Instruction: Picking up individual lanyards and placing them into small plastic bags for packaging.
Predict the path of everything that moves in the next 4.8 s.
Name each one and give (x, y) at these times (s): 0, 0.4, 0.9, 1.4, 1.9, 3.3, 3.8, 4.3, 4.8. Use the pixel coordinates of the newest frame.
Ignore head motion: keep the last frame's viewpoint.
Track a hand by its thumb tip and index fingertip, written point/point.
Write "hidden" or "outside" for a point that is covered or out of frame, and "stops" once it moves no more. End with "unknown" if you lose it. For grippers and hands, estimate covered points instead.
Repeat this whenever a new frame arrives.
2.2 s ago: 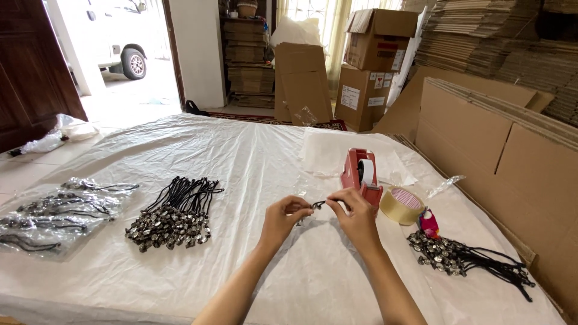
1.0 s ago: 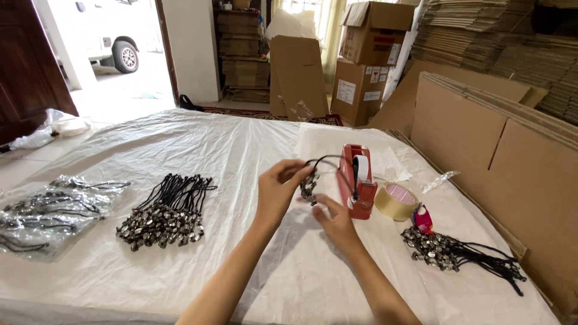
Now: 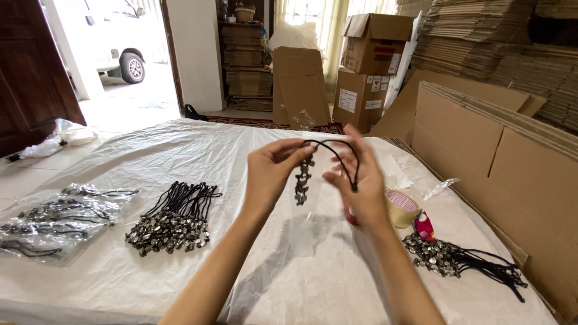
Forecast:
black cord lanyard with metal charms: (311, 155) (316, 168) (309, 179) (302, 151) (291, 155) (299, 169) (291, 148) (291, 160) (291, 165)
narrow clear plastic bag: (303, 206) (310, 205) (305, 202) (305, 193) (289, 187) (297, 202) (289, 190) (291, 190) (286, 197)
left hand: (316, 148)/(307, 140) (324, 156)/(319, 147) (323, 144)/(320, 138) (311, 126)/(296, 101) (300, 129)/(288, 111) (313, 139)/(303, 111) (302, 121)/(288, 96) (301, 132)/(290, 109) (305, 138)/(295, 114)
right hand: (321, 176)/(345, 140) (324, 127)/(323, 121) (324, 142)/(316, 132) (307, 125)/(321, 94) (284, 187)/(283, 168) (298, 115)/(302, 101) (288, 179)/(291, 149) (296, 170)/(287, 159) (311, 149)/(319, 116)

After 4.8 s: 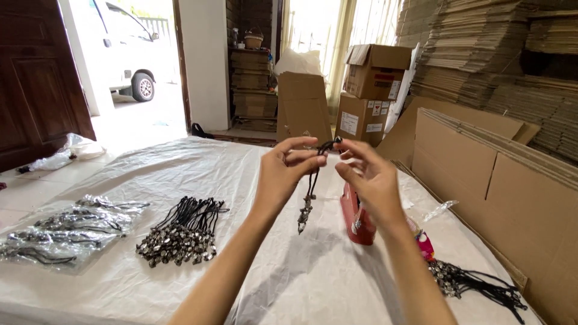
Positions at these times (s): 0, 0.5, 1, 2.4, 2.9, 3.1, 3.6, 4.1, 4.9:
black cord lanyard with metal charms: (312, 183) (316, 189) (304, 175) (300, 184) (303, 197) (305, 202) (306, 206) (305, 210) (290, 196)
narrow clear plastic bag: (307, 212) (312, 219) (309, 209) (305, 211) (301, 218) (302, 219) (301, 222) (300, 221) (288, 202)
left hand: (327, 160)/(316, 139) (332, 160)/(321, 138) (312, 141)/(301, 124) (311, 152)/(299, 135) (318, 158)/(308, 135) (318, 158)/(309, 135) (322, 165)/(312, 137) (320, 163)/(309, 138) (312, 148)/(302, 128)
right hand: (332, 170)/(338, 141) (322, 139)/(323, 128) (313, 192)/(322, 151) (305, 220)/(307, 199) (306, 148)/(308, 134) (312, 148)/(310, 139) (320, 151)/(319, 145) (316, 167)/(311, 152) (300, 188)/(302, 167)

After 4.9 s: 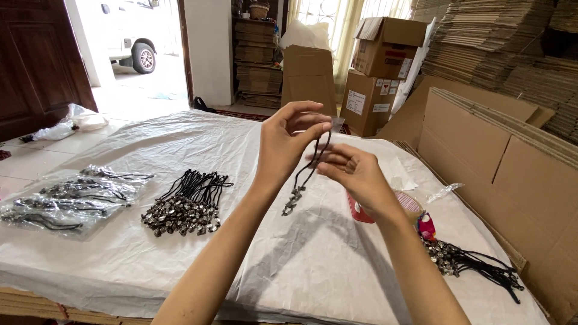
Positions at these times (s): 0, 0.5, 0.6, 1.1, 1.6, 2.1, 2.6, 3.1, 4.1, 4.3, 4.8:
black cord lanyard with metal charms: (306, 174) (311, 181) (310, 181) (312, 194) (340, 190) (313, 220) (303, 229) (303, 225) (305, 231) stops
narrow clear plastic bag: (304, 181) (309, 184) (308, 184) (312, 192) (343, 173) (319, 225) (304, 242) (304, 234) stops
left hand: (332, 125)/(322, 103) (334, 129)/(324, 108) (336, 131)/(326, 110) (341, 132)/(332, 114) (321, 175)/(317, 153) (284, 210)/(303, 193) (301, 218)/(297, 200) (311, 276)/(307, 262) (302, 270)/(304, 269) (301, 267)/(302, 267) (299, 267)/(296, 254)
right hand: (316, 166)/(319, 145) (330, 150)/(337, 137) (330, 150)/(337, 138) (330, 145)/(333, 133) (351, 109)/(353, 102) (330, 234)/(326, 229) (319, 293)/(314, 290) (326, 273)/(320, 273) (318, 275)/(320, 262) (317, 277)/(320, 259) (318, 275)/(309, 259)

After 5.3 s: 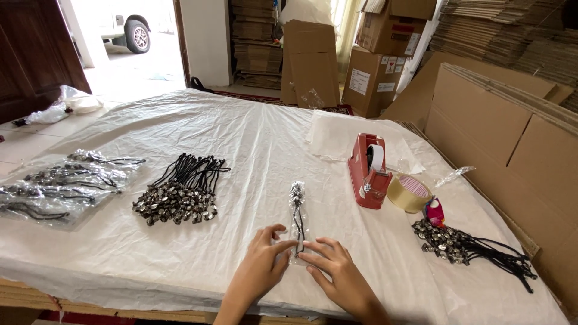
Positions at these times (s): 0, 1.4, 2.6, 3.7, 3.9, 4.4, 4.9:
right hand: (309, 269)/(297, 255) (308, 269)/(299, 257) (389, 171)/(391, 174) (382, 166)/(383, 170) (383, 168)/(383, 170) (381, 173)/(383, 173) (403, 169)/(376, 183)

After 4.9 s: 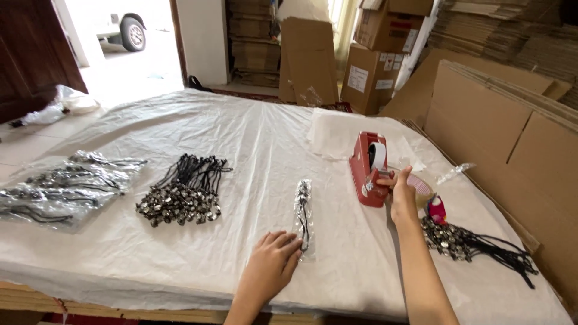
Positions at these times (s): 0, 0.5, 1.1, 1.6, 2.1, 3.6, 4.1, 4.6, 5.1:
small piece of clear tape: hidden hidden hidden hidden hidden hidden hidden (373, 184) (306, 205)
right hand: (407, 166)/(380, 180) (384, 168)/(381, 171) (381, 174)/(377, 178) (395, 170)/(378, 181) (410, 173)/(380, 184) (386, 170)/(384, 175) (382, 174)/(379, 178) (380, 181)/(372, 184) (303, 241)/(304, 201)

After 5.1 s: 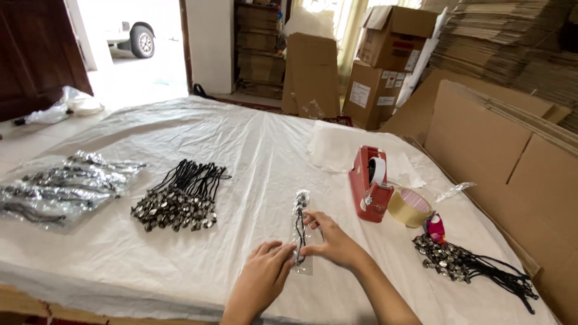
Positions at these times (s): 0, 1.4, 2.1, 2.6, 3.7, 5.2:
small piece of clear tape: (303, 217) (298, 223) (290, 255) (292, 251) (283, 237) (296, 241)
left hand: (294, 261)/(295, 247) (296, 263)/(295, 247) (291, 253)/(286, 253) (291, 255)/(290, 258) (276, 246)/(281, 241) (286, 264)/(296, 241)
right hand: (299, 254)/(302, 213) (305, 232)/(297, 223) (304, 261)/(285, 262) (298, 251)/(289, 258) (289, 234)/(291, 236) (297, 241)/(299, 212)

